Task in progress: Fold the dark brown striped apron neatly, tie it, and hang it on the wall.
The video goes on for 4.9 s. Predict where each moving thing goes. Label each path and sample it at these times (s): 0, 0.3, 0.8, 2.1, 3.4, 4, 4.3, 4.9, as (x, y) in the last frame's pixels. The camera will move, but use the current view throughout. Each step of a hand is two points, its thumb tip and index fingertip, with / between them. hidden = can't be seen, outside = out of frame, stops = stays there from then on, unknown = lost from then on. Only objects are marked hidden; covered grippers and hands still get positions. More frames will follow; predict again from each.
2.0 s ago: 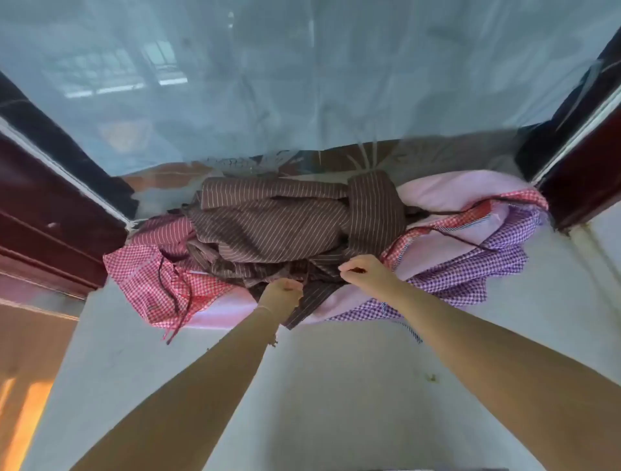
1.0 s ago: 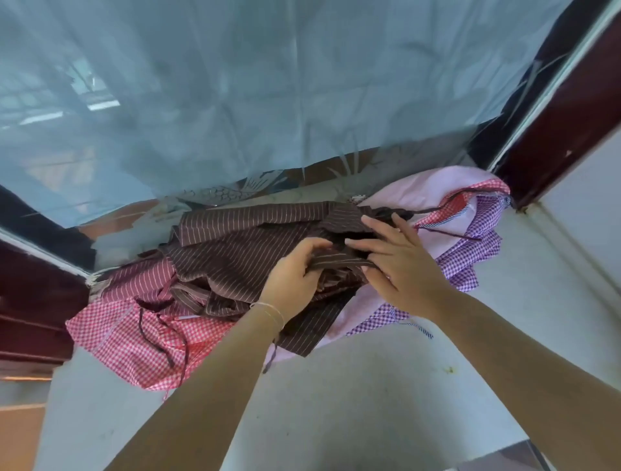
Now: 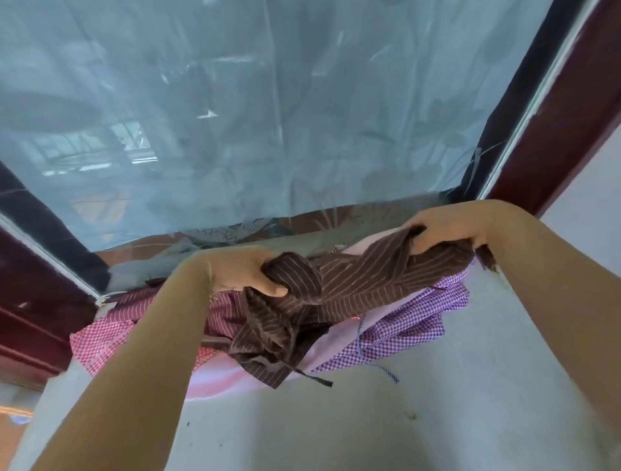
dark brown striped apron: (340, 282) (339, 244) (362, 329) (368, 303) (291, 409) (300, 393) (311, 371) (338, 353)
left hand: (285, 290)/(294, 285) (232, 220)/(239, 215) (298, 304)/(295, 313) (306, 325)/(299, 314) (264, 360)/(262, 333) (271, 328)/(274, 333) (271, 311)/(275, 312) (302, 301)/(310, 305)
right hand: (402, 255)/(394, 256) (420, 187)/(417, 186) (394, 307)/(394, 286) (363, 241)/(358, 256) (264, 351)/(266, 356) (308, 329)/(314, 331) (340, 307)/(345, 307) (335, 291)/(338, 288)

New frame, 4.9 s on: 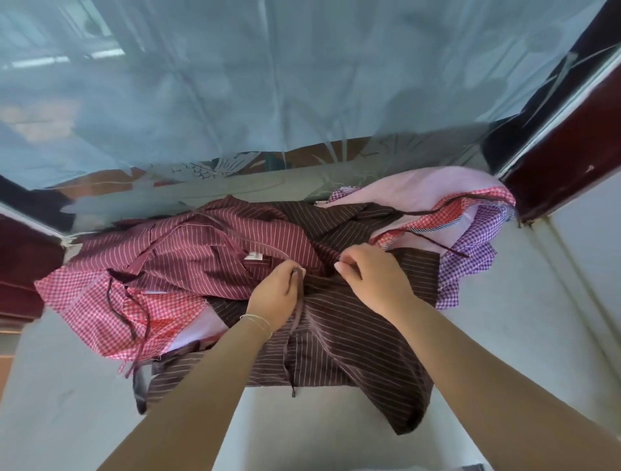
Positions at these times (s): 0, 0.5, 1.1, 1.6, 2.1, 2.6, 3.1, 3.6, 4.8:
dark brown striped apron: (335, 335) (356, 357) (310, 385) (327, 343) (330, 362) (328, 397) (310, 430) (330, 413) (261, 274)
left hand: (295, 271)/(304, 276) (301, 276)/(323, 280) (291, 212)/(296, 214) (207, 261)/(255, 288) (226, 256)/(268, 300) (319, 276)/(310, 312) (321, 329)/(319, 356) (298, 288)/(274, 281) outside
right hand: (337, 262)/(341, 256) (310, 299)/(331, 308) (306, 309)/(326, 313) (331, 309)/(362, 324) (351, 328)/(361, 321) (329, 291)/(325, 301) (374, 265)/(351, 276) (307, 319)/(324, 300) (413, 247)/(436, 257)

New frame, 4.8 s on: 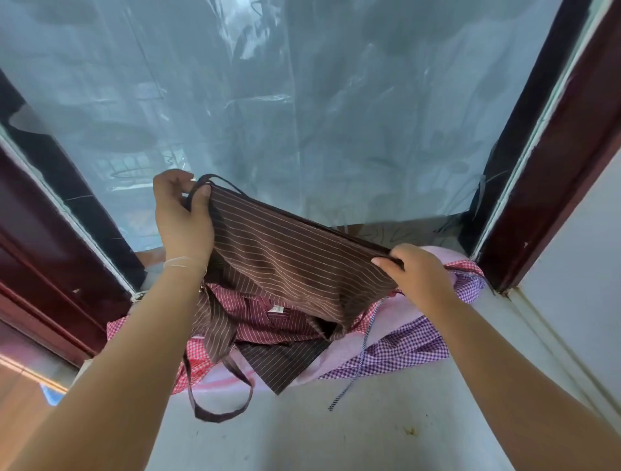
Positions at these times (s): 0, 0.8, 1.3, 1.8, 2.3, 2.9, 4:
dark brown striped apron: (291, 257) (325, 415) (337, 396) (325, 381) (321, 394) (327, 397) (356, 401)
left hand: (202, 190)/(192, 180) (265, 352)/(254, 349) (343, 413)/(331, 380) (352, 445)/(326, 382) (349, 445)/(294, 411) (348, 454)/(303, 406) outside/(362, 419)
right hand: (372, 258)/(389, 269) (422, 367)/(423, 373) (403, 341)/(393, 335) (418, 348)/(401, 368) (406, 447)/(400, 466) (430, 406)/(422, 405) (441, 368)/(445, 376)

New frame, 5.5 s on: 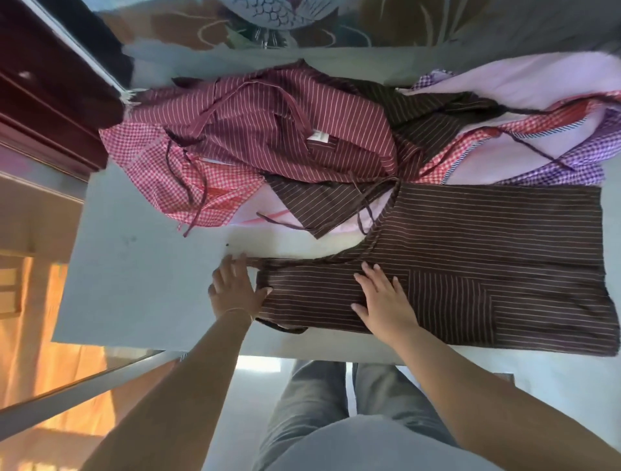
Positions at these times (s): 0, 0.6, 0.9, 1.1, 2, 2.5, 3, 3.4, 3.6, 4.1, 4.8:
dark brown striped apron: (446, 272) (438, 271) (434, 273) (436, 274) (461, 269) (455, 268) (455, 267) (470, 287) (456, 294) (444, 278) (419, 295)
left hand: (268, 286)/(244, 257) (205, 231)/(202, 231) (133, 193)/(157, 208) (165, 220)/(175, 222) (297, 266)/(273, 240) (280, 266)/(255, 250) (348, 308)/(376, 278) (361, 302)/(357, 307) (352, 282)/(343, 287) (346, 247)/(348, 238) (403, 276)/(395, 254)
right hand: (355, 300)/(357, 270) (364, 302)/(371, 268) (363, 302)/(370, 268) (356, 303)/(361, 265) (389, 270)/(388, 264) (356, 328)/(361, 278) (461, 350)/(442, 307) (479, 306)/(477, 316) (473, 271)/(476, 273) (466, 232)/(472, 238) (471, 265)/(474, 261)

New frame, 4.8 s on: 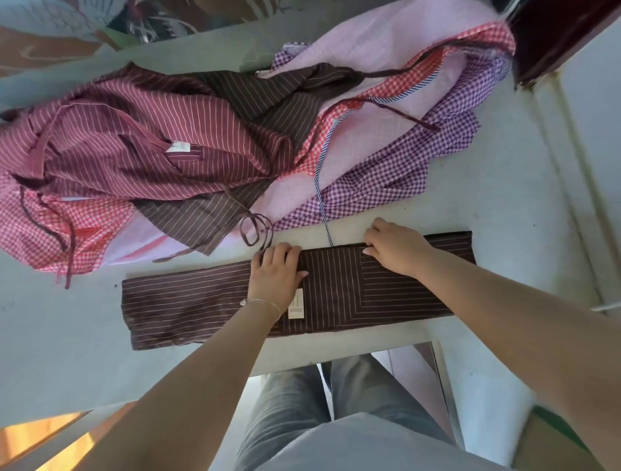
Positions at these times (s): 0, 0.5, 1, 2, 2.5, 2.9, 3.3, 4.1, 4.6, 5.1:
dark brown striped apron: (320, 289) (320, 293) (305, 218) (325, 260) (300, 282) (293, 287) (296, 286) (293, 291) (350, 283) (355, 284)
left hand: (302, 274)/(292, 252) (303, 266)/(287, 256) (220, 236)/(219, 232) (163, 386)/(162, 393) (151, 309)/(151, 299) (119, 338)/(126, 324) (124, 321)/(123, 294) (112, 301)/(108, 286) (309, 292)/(315, 264) (276, 273)/(268, 247)
right hand: (363, 247)/(369, 240) (360, 271)/(366, 240) (388, 233)/(391, 223) (294, 292)/(282, 248) (306, 310)/(283, 267) (279, 304)/(284, 268) (266, 294)/(264, 257) (265, 288)/(262, 258) (318, 248)/(302, 261) (362, 262)/(364, 238)

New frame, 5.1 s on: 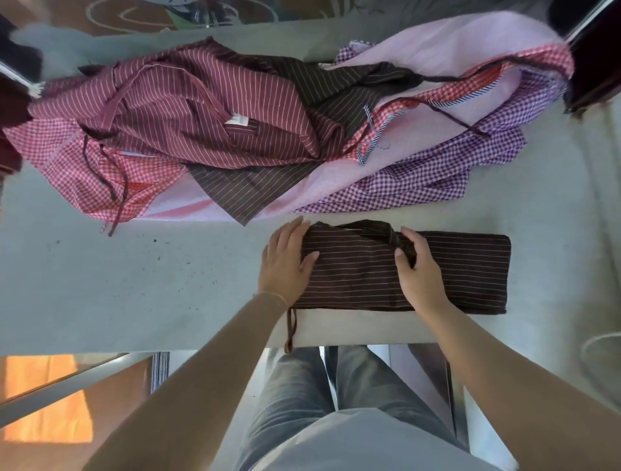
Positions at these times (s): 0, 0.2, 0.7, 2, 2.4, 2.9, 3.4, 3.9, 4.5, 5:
dark brown striped apron: (388, 270) (397, 272) (404, 274) (403, 268) (366, 259) (358, 261) (333, 270) (327, 271) (313, 264) (316, 272)
left hand: (314, 247)/(309, 223) (318, 230)/(333, 223) (329, 235)/(321, 237) (371, 294)/(368, 250) (359, 289)/(357, 246) (375, 288)/(376, 251) (389, 291)/(383, 253) (345, 277)/(343, 252) (317, 303)/(319, 288) (303, 310)/(316, 286)
right hand: (398, 251)/(402, 229) (408, 259)/(407, 246) (414, 256)/(413, 244) (386, 287)/(391, 255) (354, 291)/(353, 249) (432, 249)/(456, 243) (383, 255)/(385, 228) (344, 293)/(337, 262) (352, 305)/(344, 285) (381, 290)/(342, 271)

